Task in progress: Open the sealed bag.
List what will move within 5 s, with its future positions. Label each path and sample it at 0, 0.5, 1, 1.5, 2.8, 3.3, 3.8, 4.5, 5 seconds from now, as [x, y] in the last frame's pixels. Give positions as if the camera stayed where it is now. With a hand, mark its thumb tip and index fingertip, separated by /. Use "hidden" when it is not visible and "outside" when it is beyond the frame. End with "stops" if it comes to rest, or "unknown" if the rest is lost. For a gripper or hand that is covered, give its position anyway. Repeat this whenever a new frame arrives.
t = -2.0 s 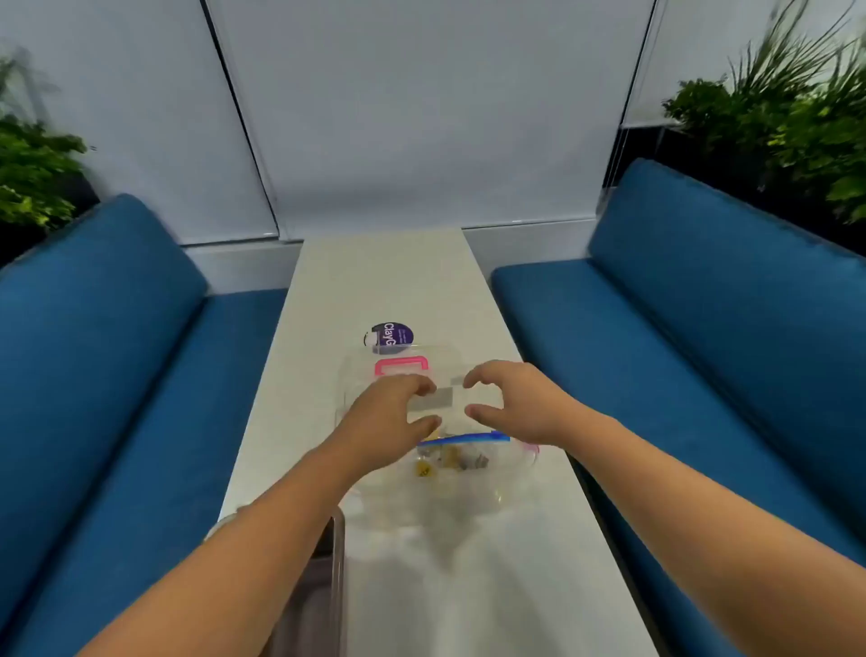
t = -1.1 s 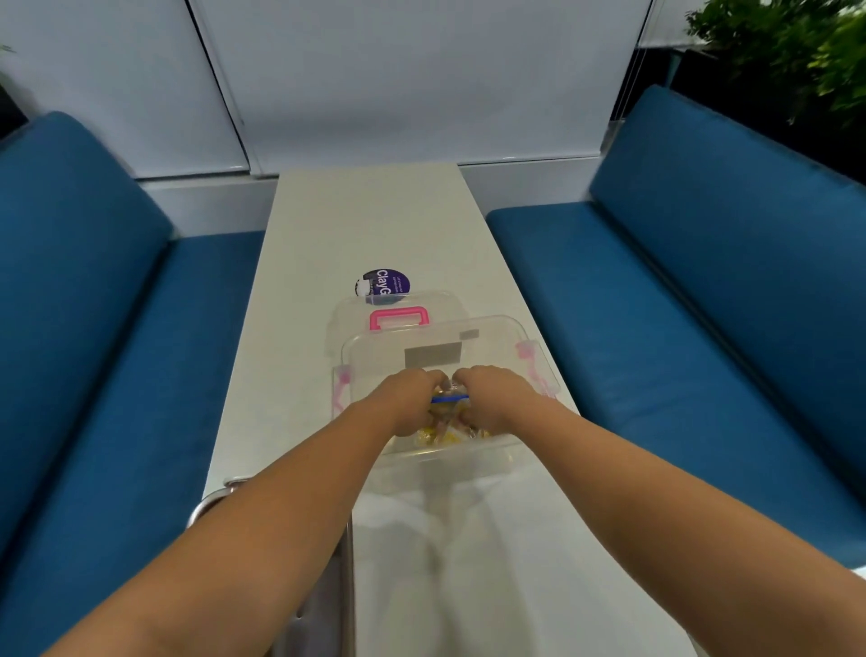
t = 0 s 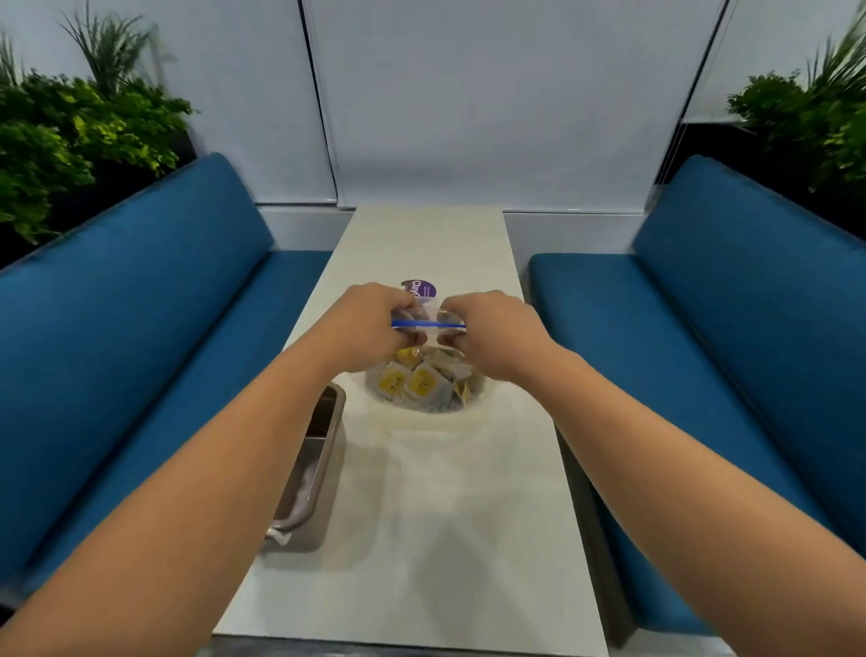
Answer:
clear zip bag with blue seal: [428, 368] [427, 490] [437, 494] [394, 488] [453, 482] [468, 488] [475, 471] [465, 488] [462, 499]
left hand: [423, 338]/[423, 314] [425, 461]/[423, 445] [458, 464]/[455, 438] [501, 463]/[506, 465] [384, 440]/[385, 443] [469, 442]/[468, 439] [444, 436]/[445, 428] [448, 507]/[428, 456] [434, 521]/[428, 494]
right hand: [441, 331]/[440, 318] [442, 456]/[445, 449] [476, 471]/[491, 455] [508, 480]/[502, 477] [545, 453]/[529, 460] [534, 447]/[545, 444] [493, 475]/[481, 477] [489, 464]/[491, 473] [481, 479]/[480, 473]

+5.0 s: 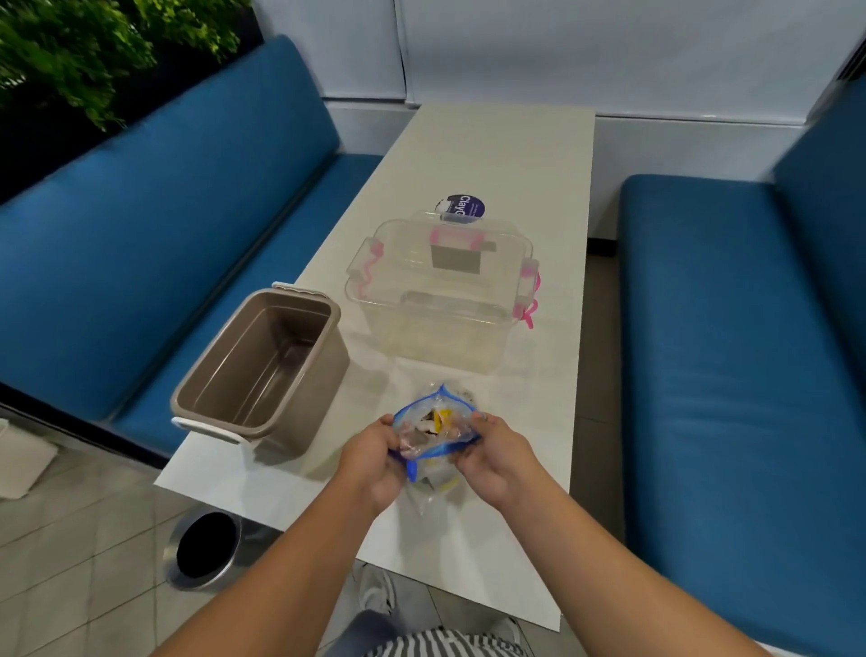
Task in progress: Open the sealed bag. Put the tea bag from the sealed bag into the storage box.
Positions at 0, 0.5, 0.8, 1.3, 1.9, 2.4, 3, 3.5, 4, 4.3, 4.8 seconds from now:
clear zip bag with blue seal: [436, 442] [420, 430] [428, 426] [422, 426] [418, 415] [411, 410] [379, 396] [370, 404] stops
tea bag with yellow tag: hidden hidden hidden hidden hidden [410, 370] [295, 313] [319, 356] [328, 353] [336, 355] [322, 346]
left hand: [402, 457]/[400, 430] [400, 385]/[412, 405] [412, 376]/[422, 403] [412, 371]/[407, 371] [421, 395]/[416, 400] [405, 363]/[406, 366] [289, 299]/[290, 302] [310, 346]/[319, 349] [311, 351]/[310, 351] [306, 376]/[309, 366] [306, 339]/[305, 341]
right hand: [466, 425]/[464, 419] [432, 412]/[424, 421] [456, 419]/[447, 413] [456, 418]/[456, 422] [449, 409]/[446, 412] [440, 404]/[437, 401] [414, 394]/[414, 393] [401, 398]/[399, 401] stops

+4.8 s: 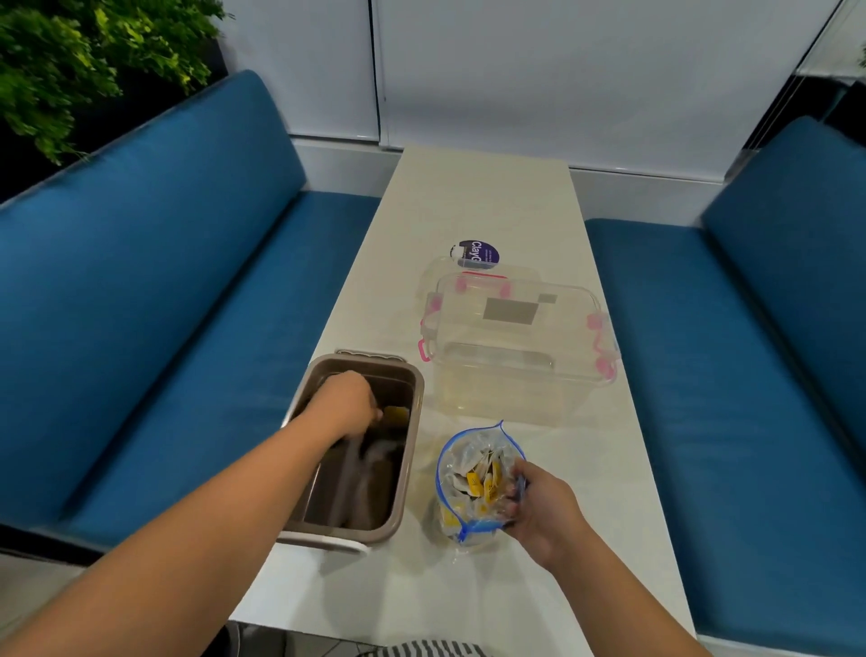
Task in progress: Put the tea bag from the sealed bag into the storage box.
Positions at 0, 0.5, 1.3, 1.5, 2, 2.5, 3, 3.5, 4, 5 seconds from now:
clear zip bag with blue seal: [476, 484] [498, 500] [508, 500] [497, 495] [467, 470] [457, 473] [452, 472] [453, 473] [454, 474] [486, 486]
tea bag with yellow tag: hidden hidden [510, 474] [508, 469] [401, 382] [388, 435] [385, 438] [393, 424] stops
left hand: [379, 409]/[372, 411] [491, 468]/[495, 473] [502, 469]/[503, 474] [503, 460]/[502, 459] [389, 369]/[388, 375] [373, 419]/[376, 424] [372, 442]/[364, 430] [372, 446]/[362, 440] [383, 415]/[364, 420] [464, 478]/[454, 471]
right hand: [509, 473]/[513, 480] [523, 483]/[515, 489] [521, 482]/[519, 487] [516, 476]/[507, 478] [500, 460]/[496, 463] [491, 465]/[483, 472] [485, 463]/[469, 466] [486, 465]/[467, 466] [488, 469]/[472, 470] [502, 482]/[483, 479]

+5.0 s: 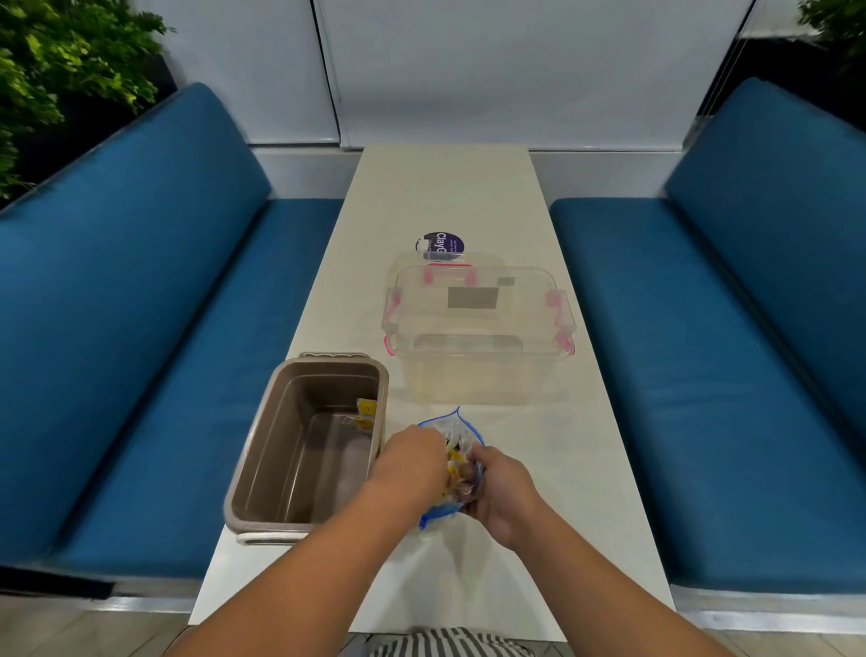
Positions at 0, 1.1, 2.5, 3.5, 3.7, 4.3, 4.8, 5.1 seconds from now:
clear zip bag with blue seal: [456, 469] [441, 466] [430, 458] [425, 463] [426, 462] [444, 476] [455, 475] [448, 475]
tea bag with yellow tag: hidden [450, 428] [360, 427] stops
left hand: [435, 463]/[426, 458] [441, 419]/[439, 424] [346, 418]/[346, 426] [350, 440]/[337, 447] [344, 419]/[334, 422] [436, 437]/[436, 444] [441, 448]/[437, 459] [436, 445]/[440, 450]
right hand: [471, 463]/[452, 462] [473, 448]/[462, 453] [460, 445]/[458, 450] [459, 454]/[449, 460] [461, 453]/[454, 462] [470, 454]/[454, 455] stops

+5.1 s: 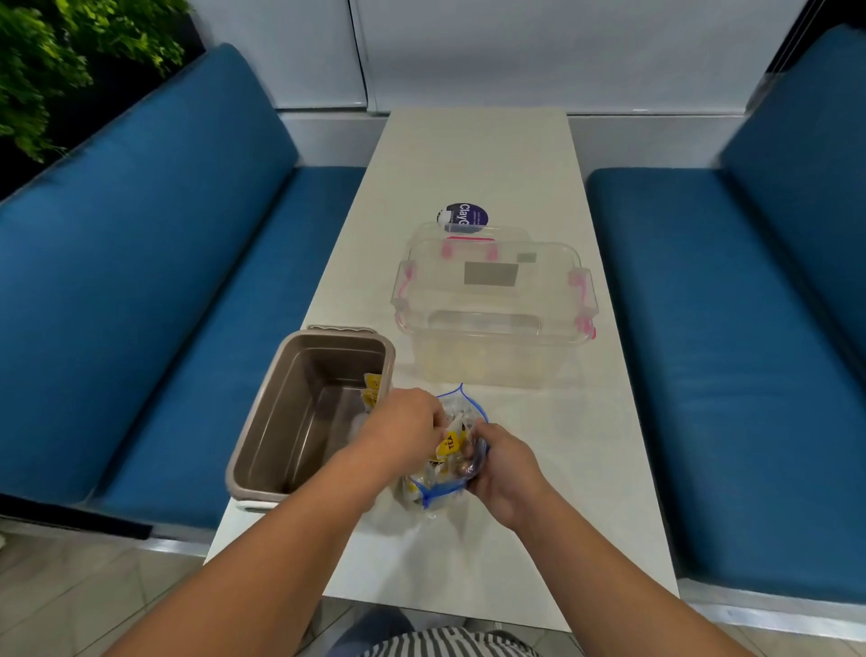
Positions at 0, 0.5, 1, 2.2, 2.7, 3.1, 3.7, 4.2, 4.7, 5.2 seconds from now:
clear zip bag with blue seal: [451, 456] [434, 437] [429, 436] [429, 435] [438, 445] [451, 446] [450, 437] [438, 426] stops
tea bag with yellow tag: [452, 440] [397, 383] [338, 391] [360, 411] stops
tea bag with yellow tag: hidden hidden hidden hidden hidden hidden [433, 426] [423, 373] [332, 399] [357, 418]
left hand: [438, 426]/[443, 432] [405, 392]/[410, 382] [337, 389]/[348, 376] [365, 372]/[359, 372] [433, 420]/[440, 421] [435, 422]/[432, 428] [435, 397]/[455, 411] [420, 360]/[420, 363] [335, 387]/[332, 388] [349, 406]/[353, 408]
right hand: [472, 436]/[466, 437] [470, 429]/[463, 437] [460, 436]/[451, 442] [457, 431]/[444, 435] [441, 462]/[436, 450] [451, 462]/[451, 444] [468, 448]/[464, 432] [477, 422]/[455, 418] [472, 429]/[454, 426] [471, 428]/[455, 423]

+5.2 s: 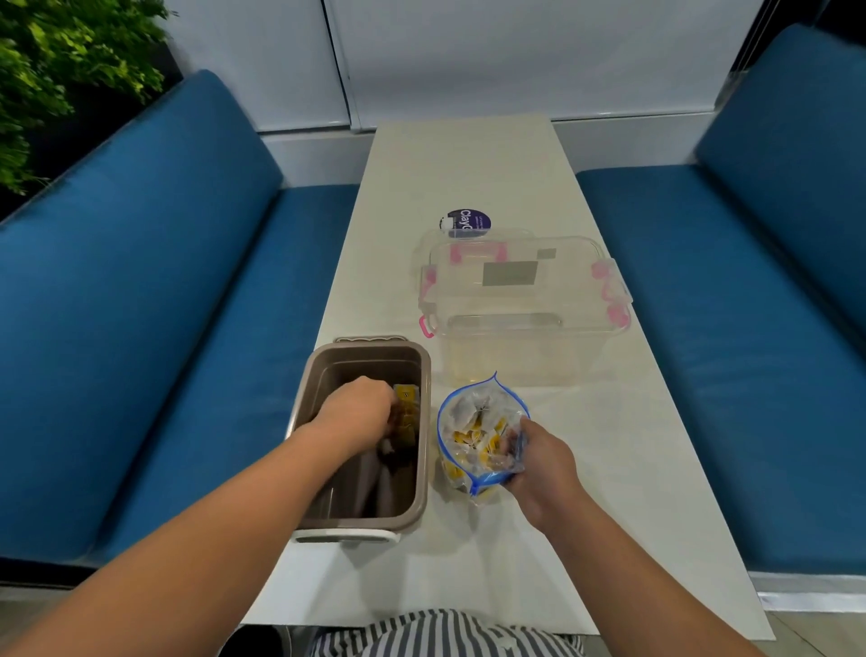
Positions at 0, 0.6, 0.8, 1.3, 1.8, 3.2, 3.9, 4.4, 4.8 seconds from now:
clear zip bag with blue seal: [480, 435] [477, 434] [478, 435] [489, 458] [503, 456] [486, 456] [484, 453] [489, 453] [490, 457]
tea bag with yellow tag: hidden hidden hidden hidden hidden hidden [484, 429] [491, 445] [497, 445]
left hand: [385, 419]/[389, 421] [391, 410]/[396, 411] [407, 378]/[412, 376] [490, 426]/[496, 431] [486, 439]/[492, 439] [480, 401]/[502, 398] [483, 435]/[479, 408] [485, 435]/[485, 429] [499, 436]/[506, 421]

